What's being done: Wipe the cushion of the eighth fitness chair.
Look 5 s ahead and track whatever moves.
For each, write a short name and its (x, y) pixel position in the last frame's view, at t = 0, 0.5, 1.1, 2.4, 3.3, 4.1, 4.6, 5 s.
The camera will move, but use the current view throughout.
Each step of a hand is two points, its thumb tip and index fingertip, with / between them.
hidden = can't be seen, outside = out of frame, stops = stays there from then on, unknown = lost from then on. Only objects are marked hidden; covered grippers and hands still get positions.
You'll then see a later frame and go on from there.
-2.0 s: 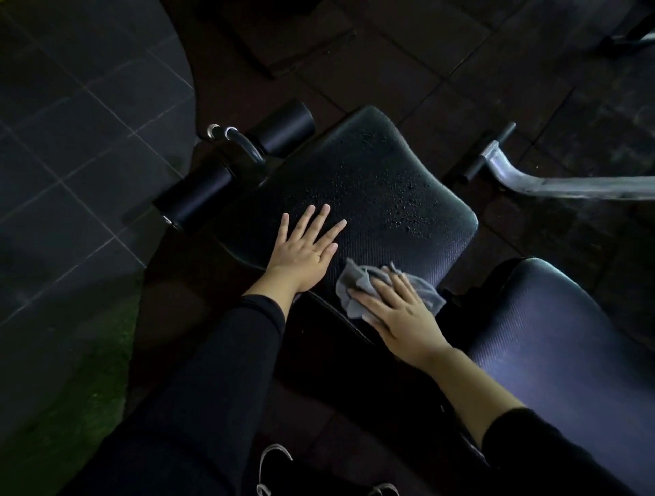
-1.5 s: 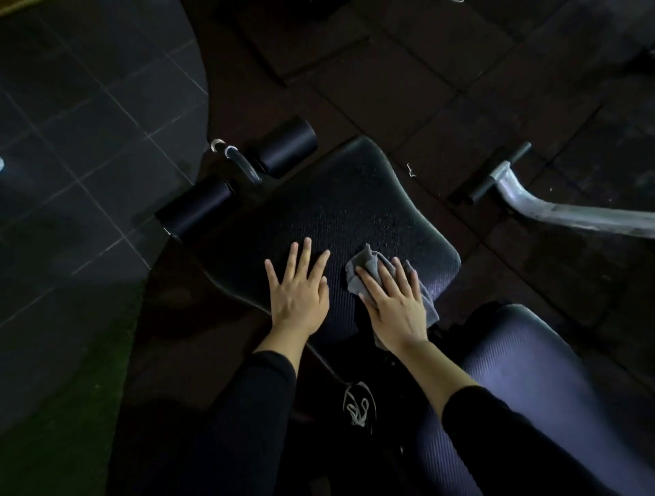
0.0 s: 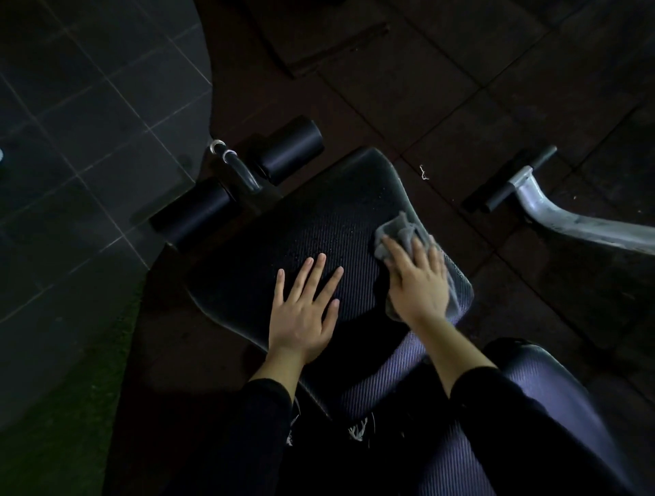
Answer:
gray towel: (414, 266) (403, 273) (424, 284) (400, 185) (363, 202) (367, 197) (333, 190) (308, 230)
left hand: (334, 301)/(336, 267) (334, 300)/(336, 266) (333, 293)/(330, 258) (319, 227)/(316, 198) (318, 227)/(309, 198) (283, 229)/(270, 207) (259, 247)/(248, 223) (246, 251)/(239, 229)
right hand: (392, 263)/(389, 237) (377, 272)/(373, 246) (395, 291)/(395, 272) (389, 174)/(393, 159) (335, 211)/(331, 192) (338, 209)/(336, 184) (303, 190)/(302, 170) (285, 240)/(276, 219)

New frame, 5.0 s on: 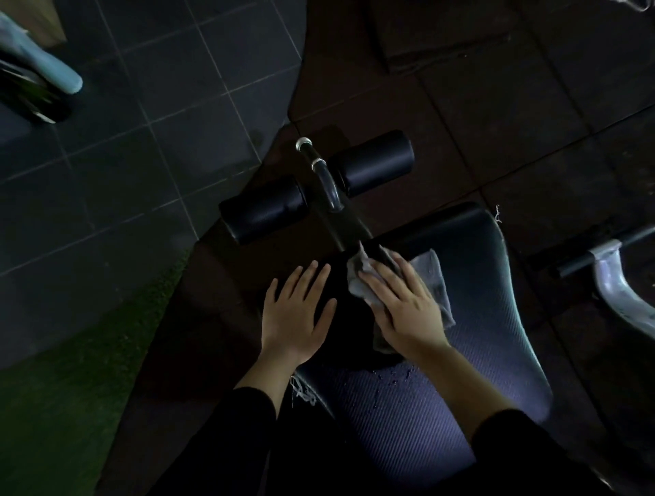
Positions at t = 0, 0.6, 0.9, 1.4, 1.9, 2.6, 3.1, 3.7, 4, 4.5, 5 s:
gray towel: (401, 294) (402, 297) (421, 267) (439, 295) (401, 361) (365, 399) (366, 399) (353, 389) (341, 318) (336, 314) (334, 285)
left hand: (330, 298)/(323, 265) (330, 298)/(324, 267) (331, 298)/(323, 263) (329, 307)/(326, 274) (318, 326)/(321, 291) (296, 326)/(304, 290) (294, 321)/(303, 288) (285, 311)/(298, 284) (281, 303)/(284, 274) (370, 331)/(342, 281) (356, 282)/(356, 246)
right hand: (373, 297)/(368, 269) (385, 301)/(378, 272) (389, 254)/(394, 231) (415, 287)/(418, 263) (374, 370)/(370, 334) (355, 409)/(350, 375) (357, 411)/(348, 375) (345, 399)/(332, 363) (319, 316)/(319, 284) (378, 294)/(372, 265) (373, 290)/(379, 261)

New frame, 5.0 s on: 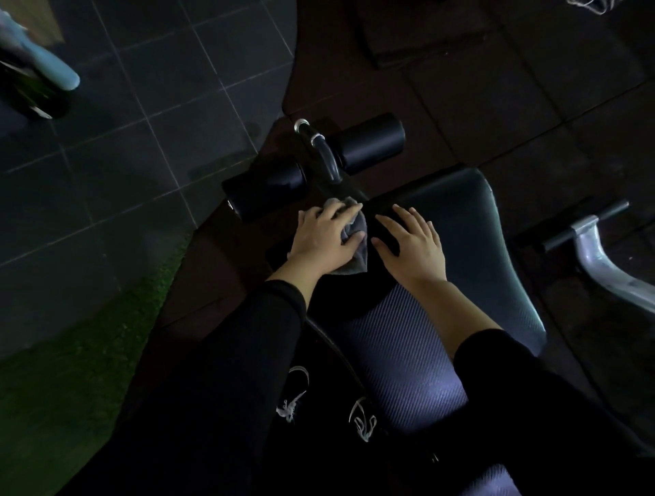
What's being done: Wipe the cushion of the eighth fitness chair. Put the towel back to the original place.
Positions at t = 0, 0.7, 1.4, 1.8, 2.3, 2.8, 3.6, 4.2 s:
gray towel: (340, 237) (328, 249) (309, 248) (334, 261) (335, 253) (347, 256) (347, 268) (130, 474)
left hand: (361, 232)/(359, 200) (352, 249)/(354, 227) (325, 237)/(320, 218) (362, 258)/(362, 235) (295, 261)/(296, 239) (298, 261)/(298, 238) (292, 275)/(287, 245) outside
right hand: (377, 238)/(381, 213) (374, 240)/(379, 215) (375, 240)/(380, 215) (378, 244)/(380, 220) (322, 260)/(334, 229) (321, 257)/(329, 223) (334, 259)/(323, 226) (92, 454)/(73, 375)

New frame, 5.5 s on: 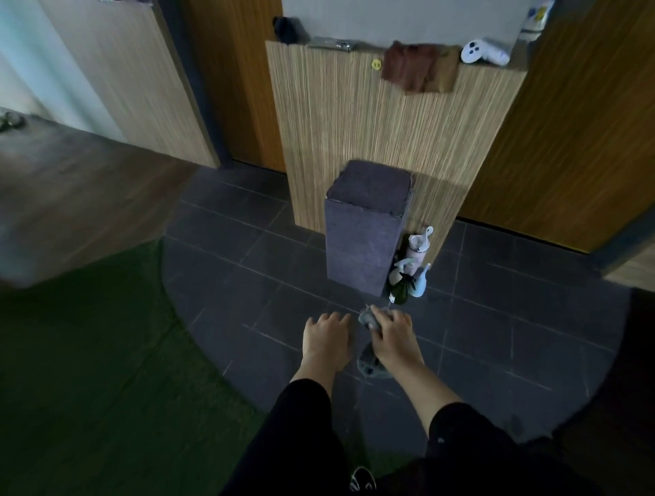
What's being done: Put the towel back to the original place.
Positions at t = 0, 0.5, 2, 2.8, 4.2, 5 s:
gray towel: (374, 342) (362, 234) (381, 152) (373, 181) (376, 179) (372, 174)
left hand: (352, 334)/(349, 316) (345, 211)/(351, 198) (370, 144)/(377, 140) (367, 186)/(371, 179) (367, 179)/(374, 176) (370, 170)/(374, 163)
right hand: (374, 324)/(375, 305) (359, 222)/(363, 214) (391, 163)/(390, 158) (374, 185)/(378, 179) (383, 189)/(378, 186) (377, 171)/(381, 166)

